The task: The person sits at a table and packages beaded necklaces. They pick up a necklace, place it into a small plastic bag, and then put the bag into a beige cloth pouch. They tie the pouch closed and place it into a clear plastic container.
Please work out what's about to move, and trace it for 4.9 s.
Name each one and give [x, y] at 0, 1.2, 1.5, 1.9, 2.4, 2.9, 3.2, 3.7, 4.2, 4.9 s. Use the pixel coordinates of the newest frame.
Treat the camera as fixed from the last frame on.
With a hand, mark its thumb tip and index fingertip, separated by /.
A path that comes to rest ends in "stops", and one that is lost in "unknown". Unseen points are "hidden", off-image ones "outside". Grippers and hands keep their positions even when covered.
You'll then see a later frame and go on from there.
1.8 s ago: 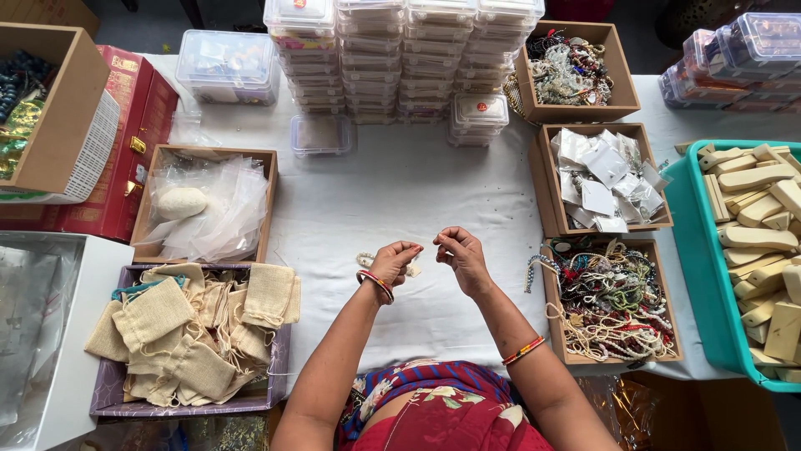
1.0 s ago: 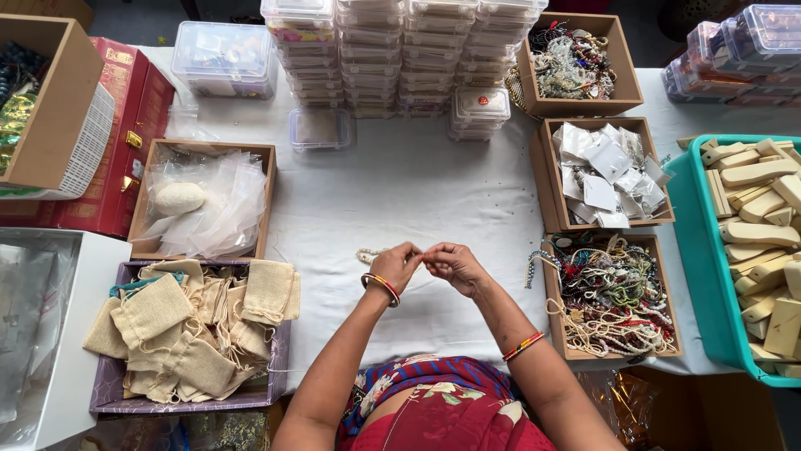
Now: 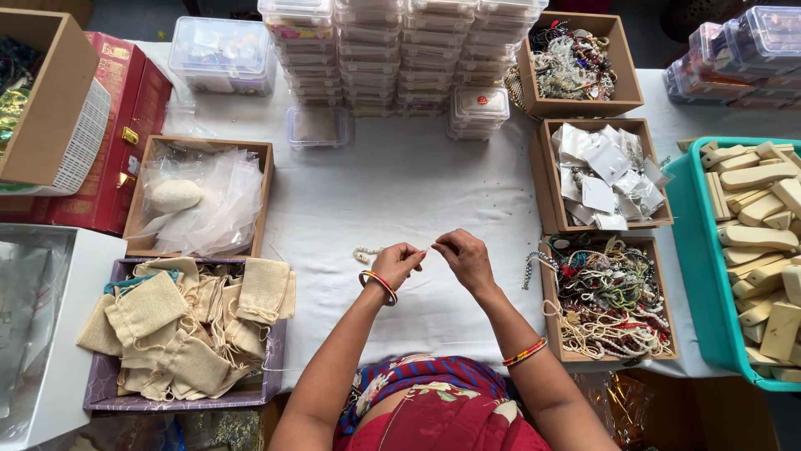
left hand: [425, 252]/[421, 258] [423, 261]/[416, 269] [420, 257]/[419, 254] [418, 253]/[417, 244] [422, 257]/[420, 250] [422, 248]/[423, 248] [422, 245]/[425, 247] [415, 241]/[425, 241] [425, 273]/[430, 272] [430, 266]/[429, 260]
right hand: [434, 245]/[439, 242] [427, 254]/[426, 259] [428, 246]/[427, 251] [425, 258]/[423, 255] [427, 254]/[424, 261] [431, 250]/[427, 245] [429, 247]/[428, 245] [434, 257]/[437, 255] [430, 275]/[433, 273] [434, 253]/[433, 259]

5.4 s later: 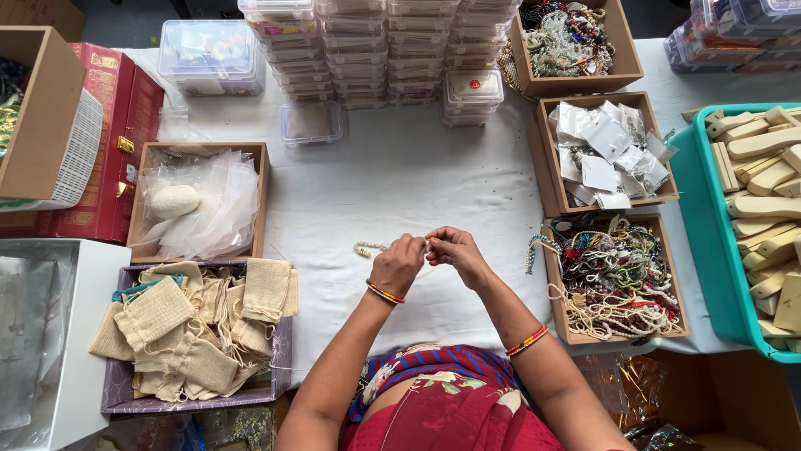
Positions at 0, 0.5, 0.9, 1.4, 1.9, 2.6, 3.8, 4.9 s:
left hand: [423, 247]/[418, 244] [419, 241]/[421, 244] [420, 238]/[421, 240] [419, 239]/[421, 237] [414, 229]/[420, 233] [413, 239]/[416, 239] [427, 241]/[430, 245] [420, 243]/[419, 246]
right hand: [431, 237]/[429, 243] [429, 239]/[427, 236] [426, 240]/[423, 234] [425, 233]/[429, 233] [423, 238]/[418, 225] [432, 243]/[430, 234] [435, 234]/[436, 233] [431, 249]/[433, 248]

